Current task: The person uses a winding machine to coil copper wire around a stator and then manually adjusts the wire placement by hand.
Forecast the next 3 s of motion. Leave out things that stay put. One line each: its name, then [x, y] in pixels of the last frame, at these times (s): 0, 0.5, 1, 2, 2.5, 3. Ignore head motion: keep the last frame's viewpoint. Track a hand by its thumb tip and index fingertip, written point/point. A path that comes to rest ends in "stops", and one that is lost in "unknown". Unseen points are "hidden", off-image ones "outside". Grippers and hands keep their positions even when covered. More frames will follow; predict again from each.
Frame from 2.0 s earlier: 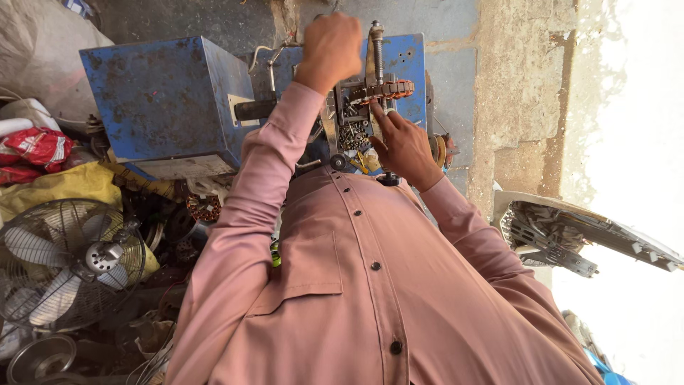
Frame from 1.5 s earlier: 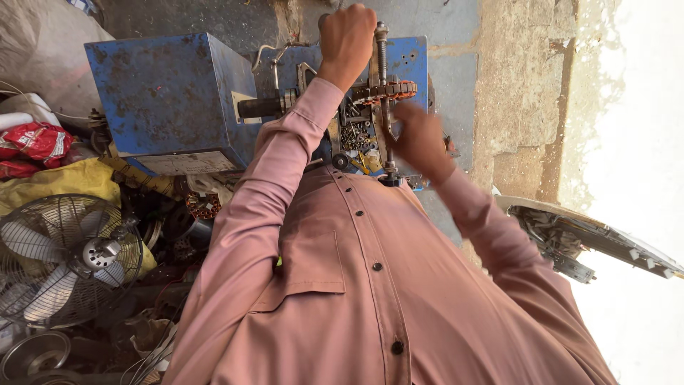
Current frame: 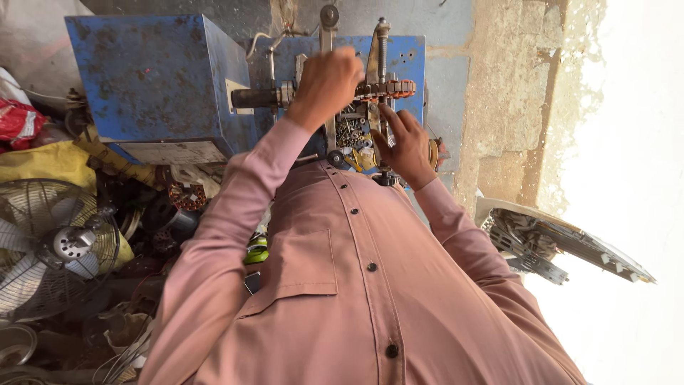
left hand: [357, 74]/[350, 81] [370, 41]/[359, 45] [377, 75]/[366, 82] [381, 68]/[370, 70] [385, 73]/[381, 79] [371, 149]/[363, 151]
right hand: [373, 130]/[379, 104] [370, 64]/[385, 62] [383, 75]/[380, 71] [381, 128]/[384, 105] [381, 69]/[378, 60] [387, 92]/[386, 83]

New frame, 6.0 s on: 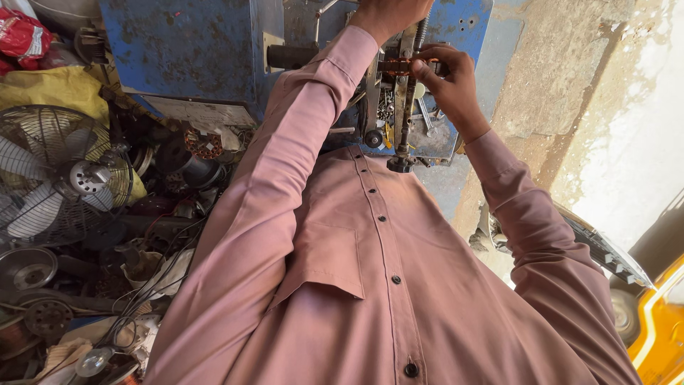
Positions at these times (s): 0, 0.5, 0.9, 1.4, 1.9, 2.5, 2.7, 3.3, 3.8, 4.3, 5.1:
copper-wound ring stator: [408, 67] [406, 68] [412, 66] [424, 71] [422, 75] [414, 72] [411, 66] stops
right hand: [415, 64]/[418, 61] [409, 66]/[411, 63] [463, 13]/[443, 20] [456, 12]/[428, 31] [440, 24]/[428, 28] [414, 44]/[417, 29] [412, 40]/[416, 22] [411, 39]/[419, 17] [407, 37]/[415, 20] [410, 34]/[418, 31] [410, 36]/[419, 30]

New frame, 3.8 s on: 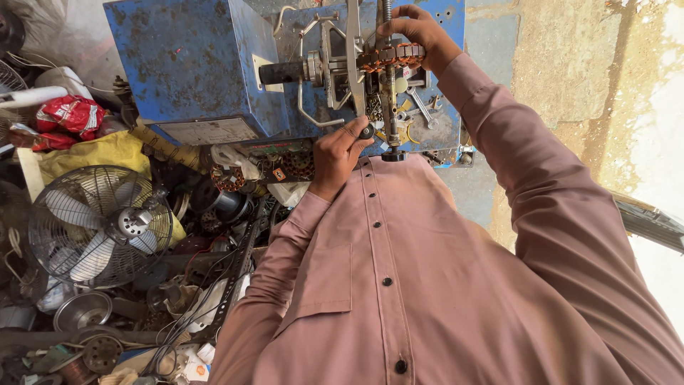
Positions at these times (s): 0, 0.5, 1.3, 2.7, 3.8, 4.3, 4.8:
copper-wound ring stator: [391, 57] [392, 55] [393, 57] [400, 43] [398, 52] stops
left hand: [371, 142]/[363, 117] [308, 144]/[316, 144] [310, 139]/[317, 144] [161, 79]/[162, 73] [152, 90]/[159, 82] stops
right hand: [386, 33]/[393, 16] [387, 30]/[396, 25] [388, 32]/[397, 24] [394, 16]/outside [393, 21]/[394, 3] stops

